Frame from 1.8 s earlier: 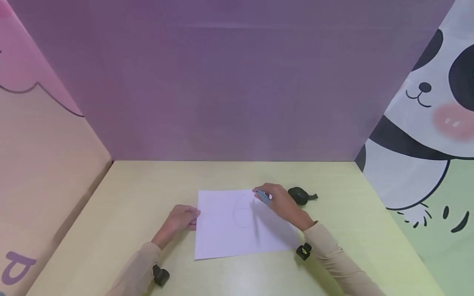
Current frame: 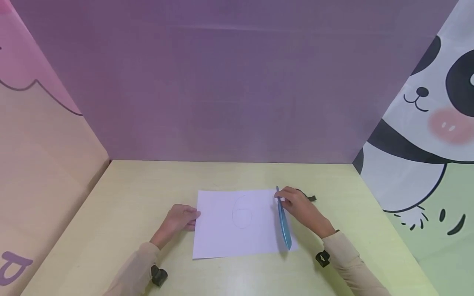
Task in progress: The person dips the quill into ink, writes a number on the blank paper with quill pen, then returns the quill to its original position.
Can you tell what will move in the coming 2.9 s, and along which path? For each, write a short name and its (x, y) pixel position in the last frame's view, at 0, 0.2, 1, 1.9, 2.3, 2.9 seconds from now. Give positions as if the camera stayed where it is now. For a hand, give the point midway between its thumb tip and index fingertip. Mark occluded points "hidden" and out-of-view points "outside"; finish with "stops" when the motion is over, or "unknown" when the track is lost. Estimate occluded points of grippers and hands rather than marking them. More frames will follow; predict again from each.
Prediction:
blue feather quill pen: (284, 220) (289, 223) (304, 230) (318, 229) stops
right hand: (271, 199) (276, 201) (290, 206) (302, 208) stops

